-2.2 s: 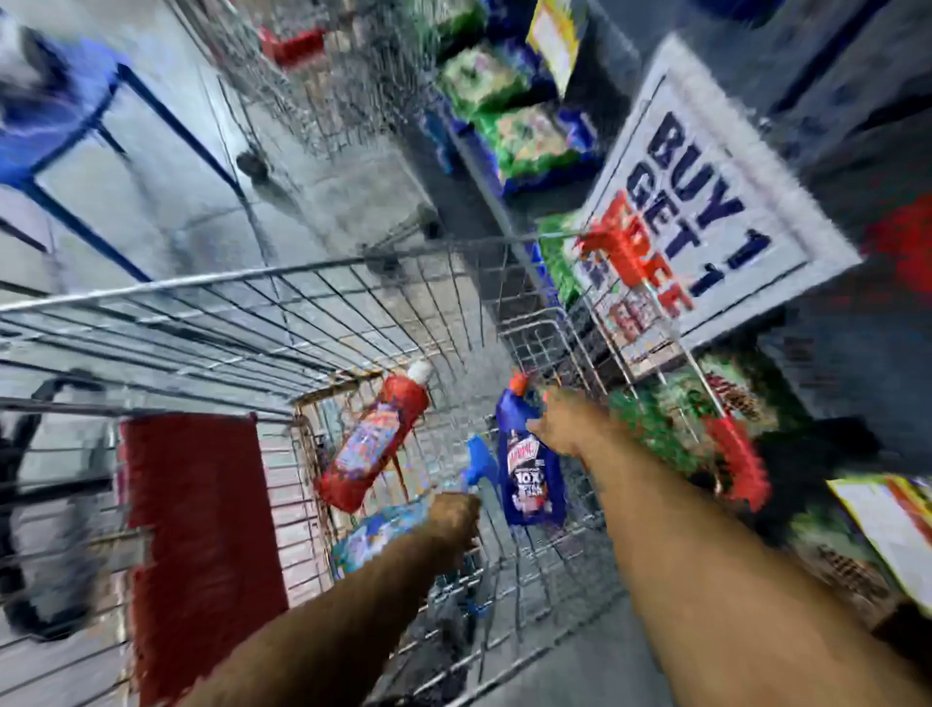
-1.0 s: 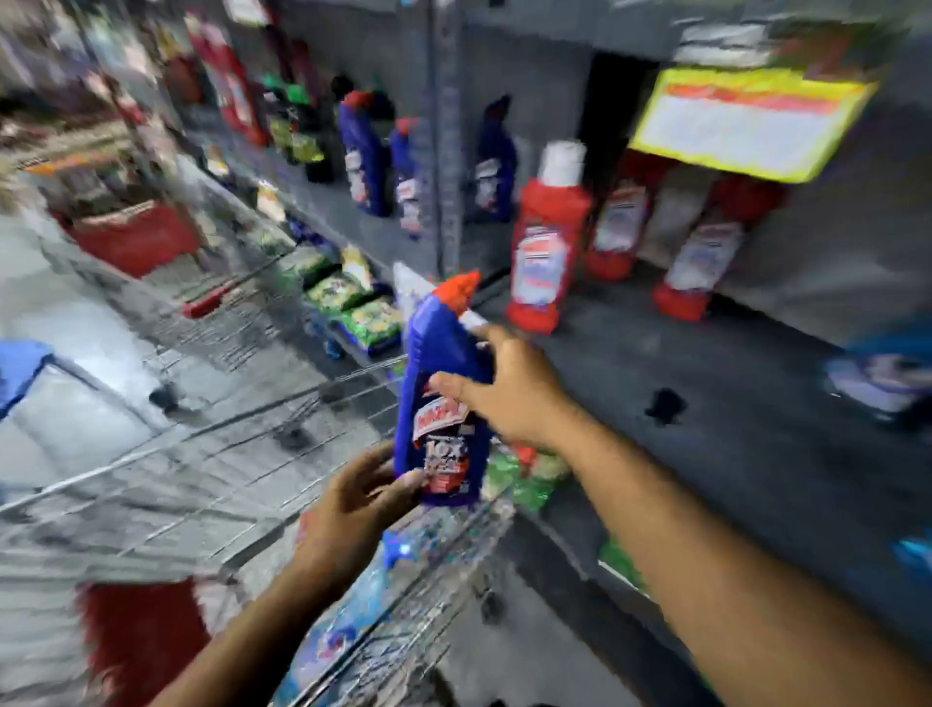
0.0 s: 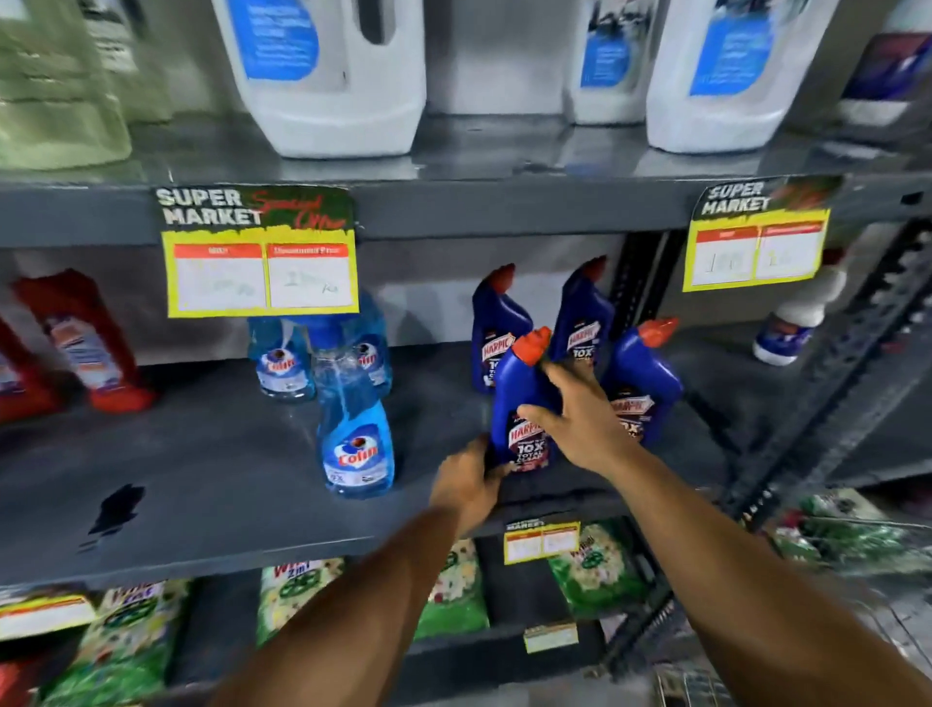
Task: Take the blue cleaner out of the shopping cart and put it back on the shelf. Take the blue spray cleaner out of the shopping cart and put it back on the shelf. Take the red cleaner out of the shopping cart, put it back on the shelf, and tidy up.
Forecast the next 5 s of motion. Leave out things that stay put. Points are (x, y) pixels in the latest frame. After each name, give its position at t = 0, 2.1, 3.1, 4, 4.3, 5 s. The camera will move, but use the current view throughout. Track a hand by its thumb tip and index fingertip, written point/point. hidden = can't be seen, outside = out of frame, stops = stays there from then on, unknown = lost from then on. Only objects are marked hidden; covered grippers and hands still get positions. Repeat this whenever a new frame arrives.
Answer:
light blue Colin spray bottle: hidden outside outside (140, 440) (34, 547) hidden
left hand: (505, 465)/(494, 447) outside outside (221, 515)/(192, 494) outside outside
right hand: (521, 411)/(533, 366) outside outside (158, 360)/(174, 292) outside outside

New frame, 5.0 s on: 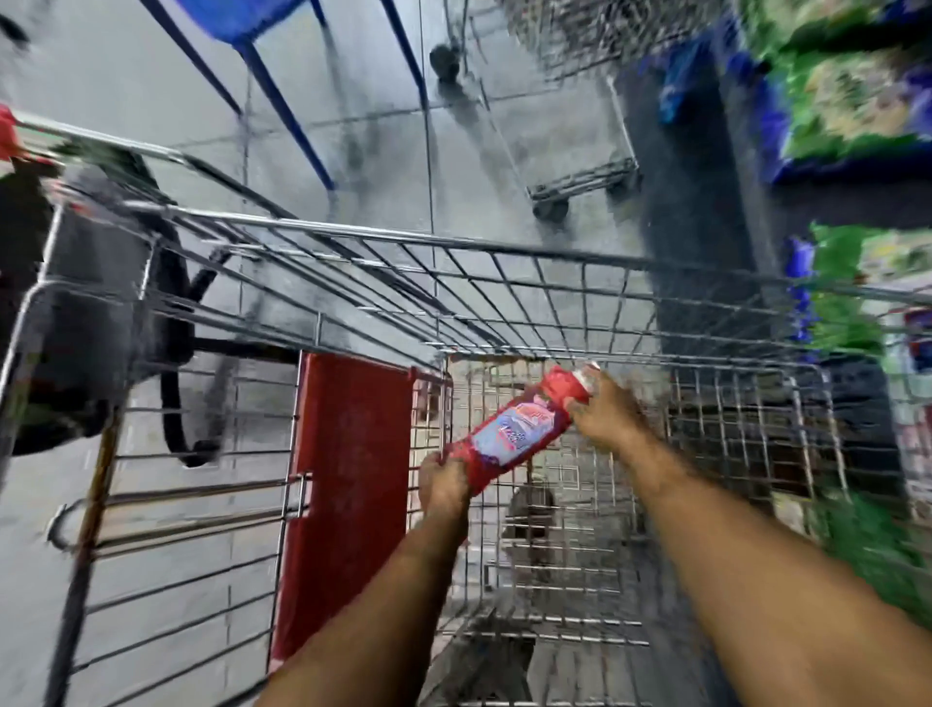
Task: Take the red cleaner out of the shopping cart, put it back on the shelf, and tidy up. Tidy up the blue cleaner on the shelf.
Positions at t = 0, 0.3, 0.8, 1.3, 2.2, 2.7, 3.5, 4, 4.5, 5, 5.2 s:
red Harpic bottle with white cap: (517, 429) (520, 419) (637, 484) hidden hidden hidden hidden hidden hidden hidden hidden
left hand: (463, 460)/(463, 454) (473, 446)/(469, 458) (523, 501)/(536, 504) outside unknown
right hand: (563, 400)/(579, 375) (559, 377)/(577, 357) (702, 427)/(719, 392) unknown

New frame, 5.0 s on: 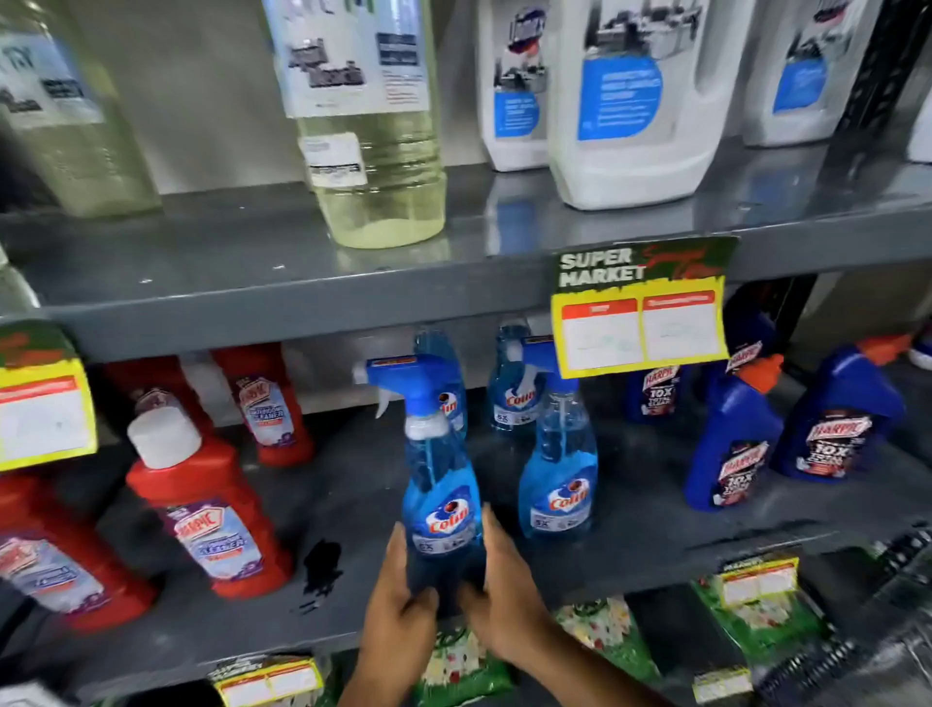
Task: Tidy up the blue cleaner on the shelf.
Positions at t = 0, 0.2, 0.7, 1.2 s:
dark blue Harpic bottle with orange cap: (734, 440) (734, 440) (728, 451) (714, 445)

